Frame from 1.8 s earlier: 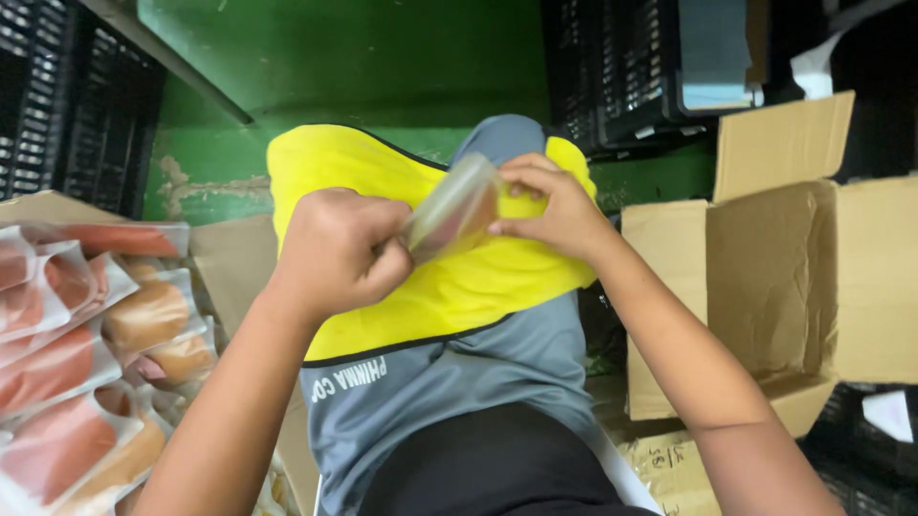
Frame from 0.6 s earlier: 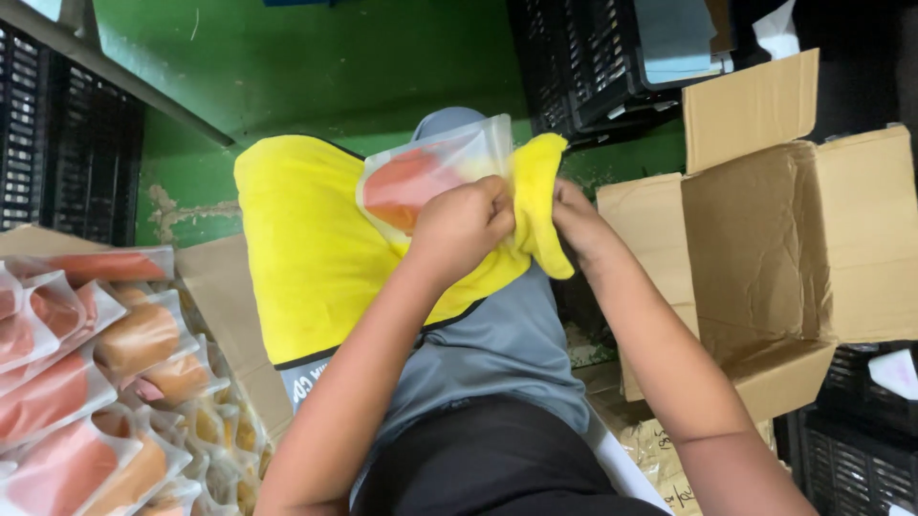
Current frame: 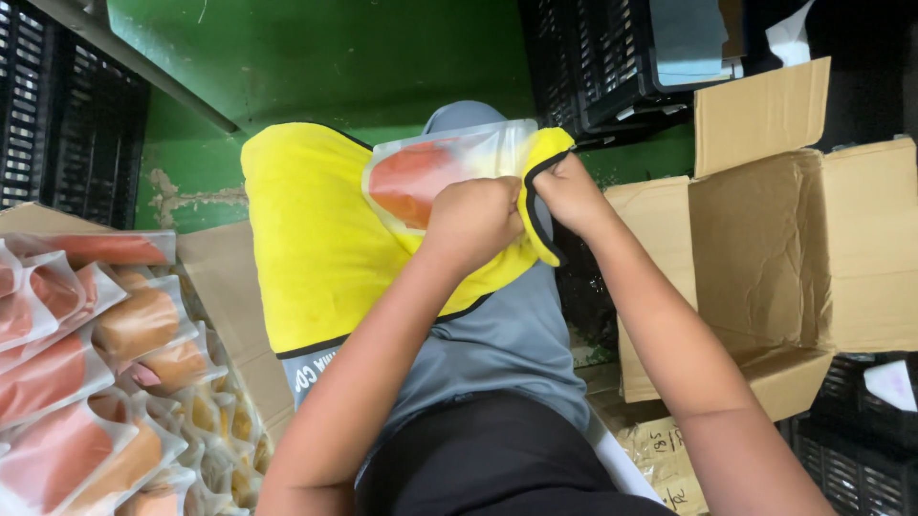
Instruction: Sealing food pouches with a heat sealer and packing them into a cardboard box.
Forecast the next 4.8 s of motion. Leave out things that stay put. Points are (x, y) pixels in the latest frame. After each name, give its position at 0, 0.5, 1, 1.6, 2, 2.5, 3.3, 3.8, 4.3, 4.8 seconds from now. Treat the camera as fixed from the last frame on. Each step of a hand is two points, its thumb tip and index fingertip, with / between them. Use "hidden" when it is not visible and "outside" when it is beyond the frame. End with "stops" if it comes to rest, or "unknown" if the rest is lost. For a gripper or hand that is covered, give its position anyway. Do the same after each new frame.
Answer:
clear pouch of red powder: (442, 172) (451, 198) (451, 197) (439, 200) (440, 198) (441, 199) (442, 189) (433, 194) (450, 201) (436, 192)
left hand: (517, 213)/(506, 212) (520, 152)/(505, 146) (507, 139)/(495, 147) (487, 139)/(483, 150) (484, 133)/(477, 151) (479, 134)/(471, 154) (489, 118)/(478, 134) (500, 251)/(487, 242) (520, 160)/(523, 159) (513, 148)/(510, 152)
right hand: (528, 171)/(520, 153) (525, 160)/(526, 141) (512, 161)/(514, 141) (504, 155)/(501, 140) (503, 162)/(500, 151) (513, 145)/(503, 140) (488, 207)/(475, 163) (520, 173)/(534, 128) (523, 190)/(537, 135) (518, 178)/(518, 158)

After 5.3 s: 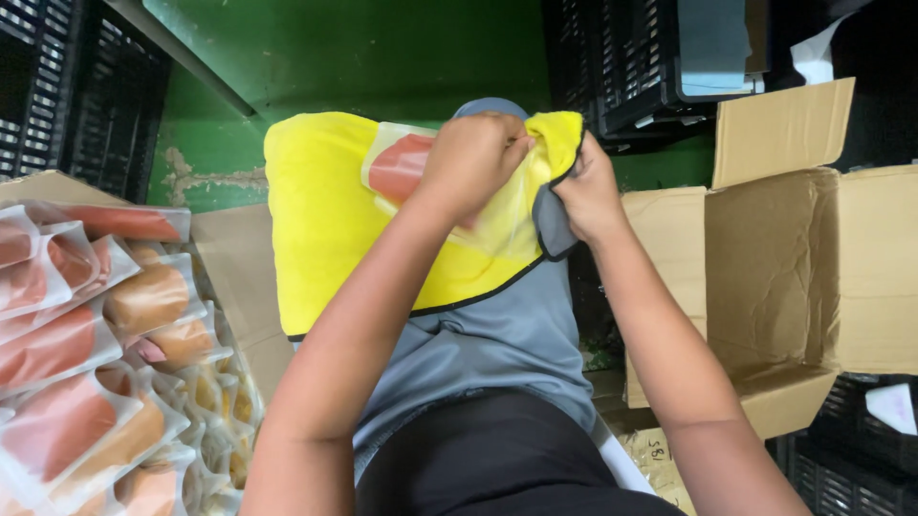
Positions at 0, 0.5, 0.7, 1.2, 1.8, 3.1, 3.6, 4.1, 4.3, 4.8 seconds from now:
clear pouch of red powder: (452, 183) (452, 189) (451, 192) (451, 188) (445, 190) (466, 160) (523, 30) outside outside outside
yellow cloth with black trim: (382, 229) (380, 228) (379, 230) (382, 231) (390, 231) (732, 192) stops
left hand: (529, 140)/(521, 144) (517, 133)/(507, 156) (511, 135)/(504, 154) (514, 131)/(516, 144) (517, 142)/(518, 148) (430, 143)/(433, 126) (524, 154)/outside outside outside outside
right hand: (524, 156)/(545, 125) (514, 152)/(523, 131) (520, 146)/(524, 131) (537, 144)/(537, 137) (531, 142)/(532, 131) (523, 127)/(510, 126) outside unknown

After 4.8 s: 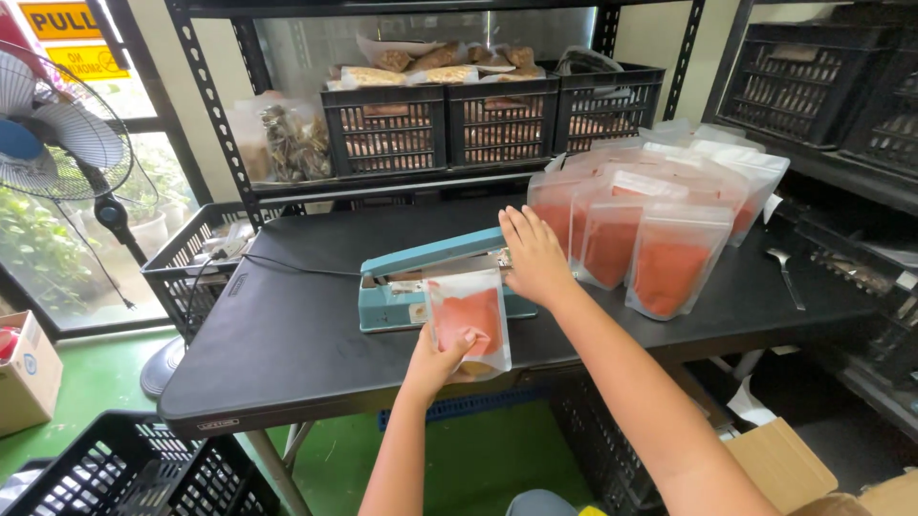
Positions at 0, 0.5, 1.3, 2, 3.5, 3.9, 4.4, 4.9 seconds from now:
clear pouch of red powder: (468, 321) (463, 326) (469, 330) (468, 332) (471, 322) (547, 302) (643, 257) (633, 236)
left hand: (478, 329)/(447, 314) (479, 336)/(448, 321) (483, 340)/(450, 324) (480, 343)/(452, 329) (473, 338)/(454, 334) (543, 345)/(517, 322) (618, 302)/(582, 274) (636, 309)/(620, 286)
right hand: (516, 273)/(503, 215) (519, 294)/(510, 236) (510, 308)/(510, 238) (503, 305)/(512, 242) (523, 283)/(501, 210) (540, 230)/(548, 204) (654, 214)/(647, 213) (650, 229)/(657, 187)

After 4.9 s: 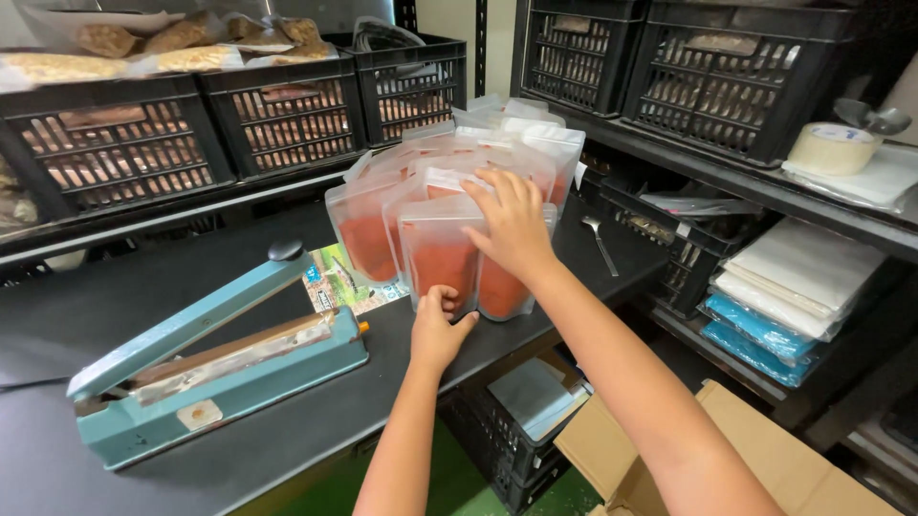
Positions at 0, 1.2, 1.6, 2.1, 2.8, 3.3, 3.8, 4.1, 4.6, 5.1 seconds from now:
clear pouch of red powder: (442, 258) (396, 305) hidden hidden hidden hidden hidden hidden hidden hidden
left hand: (475, 317)/(455, 295) outside outside outside outside unknown
right hand: (469, 232)/(463, 188) (177, 512)/(137, 462) outside outside outside outside outside outside outside outside

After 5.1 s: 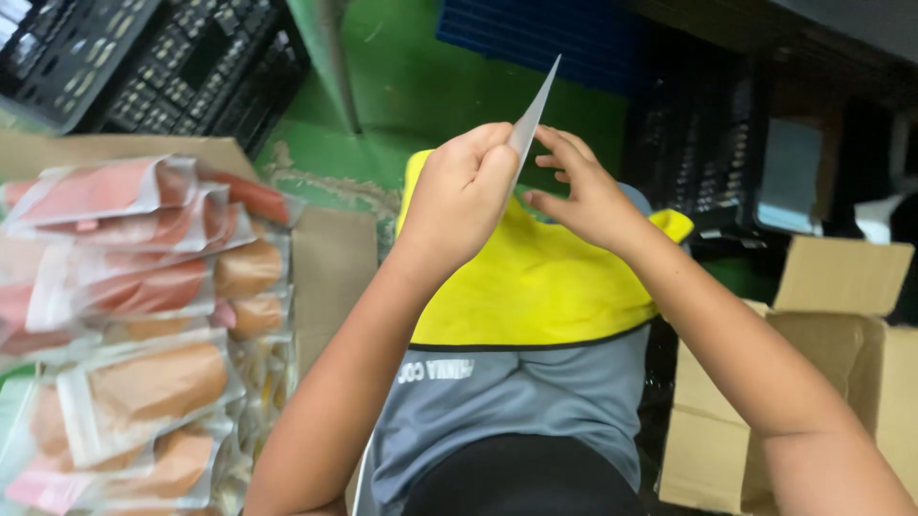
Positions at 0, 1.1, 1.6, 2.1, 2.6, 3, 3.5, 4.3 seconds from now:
clear pouch of red powder: (529, 126) (603, 231) (602, 243) (593, 250) (593, 264) stops
yellow cloth with black trim: (531, 280) (544, 270) (519, 270) (510, 267) (537, 269) (531, 268) (546, 269) (521, 268)
left hand: (500, 156)/(512, 179) (655, 289)/(640, 289) (633, 312)/(627, 306) (650, 312)/(636, 307) (666, 240)/(641, 240) (654, 240)/(636, 243) (650, 241)/(626, 249) (665, 241)/(629, 255)
right hand: (531, 201)/(534, 132) (694, 294)/(678, 254) (638, 280)/(639, 267) (654, 254)/(648, 251) (655, 255)/(655, 253) (643, 257)/(641, 254) (645, 254)/(664, 230) (632, 261)/(643, 245)

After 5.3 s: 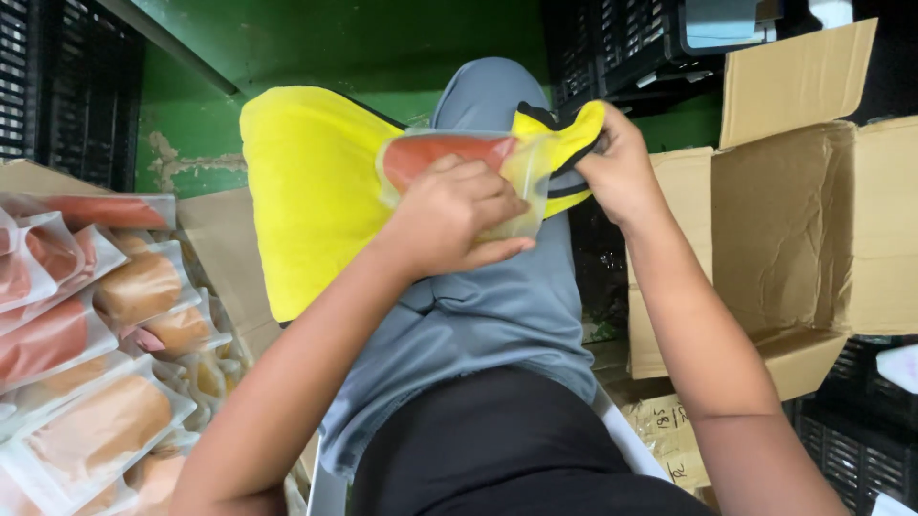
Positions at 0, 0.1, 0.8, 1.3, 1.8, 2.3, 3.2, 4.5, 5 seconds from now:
clear pouch of red powder: (462, 172) (463, 172) (463, 185) (460, 183) (457, 182) (457, 179) (463, 143) (467, 140) (465, 131)
yellow cloth with black trim: (364, 201) (360, 202) (370, 204) (364, 206) (359, 208) (362, 208) (381, 218) (363, 257) (363, 257)
left hand: (531, 226)/(524, 202) (529, 186)/(526, 173) (543, 138)/(528, 148) (535, 131)/(515, 144) (524, 119)/(502, 144) (520, 120)/(506, 136) (452, 68)/(444, 105) (455, 90)/(460, 106) (474, 186)/(430, 104)
right hand: (562, 149)/(566, 123) (560, 152)/(568, 124) (540, 163)/(549, 143) (544, 152)/(543, 153) (526, 142)/(535, 135) (531, 155)/(543, 132) (572, 183)/(576, 163) (543, 106)/(522, 87) (496, 96)/(496, 91)

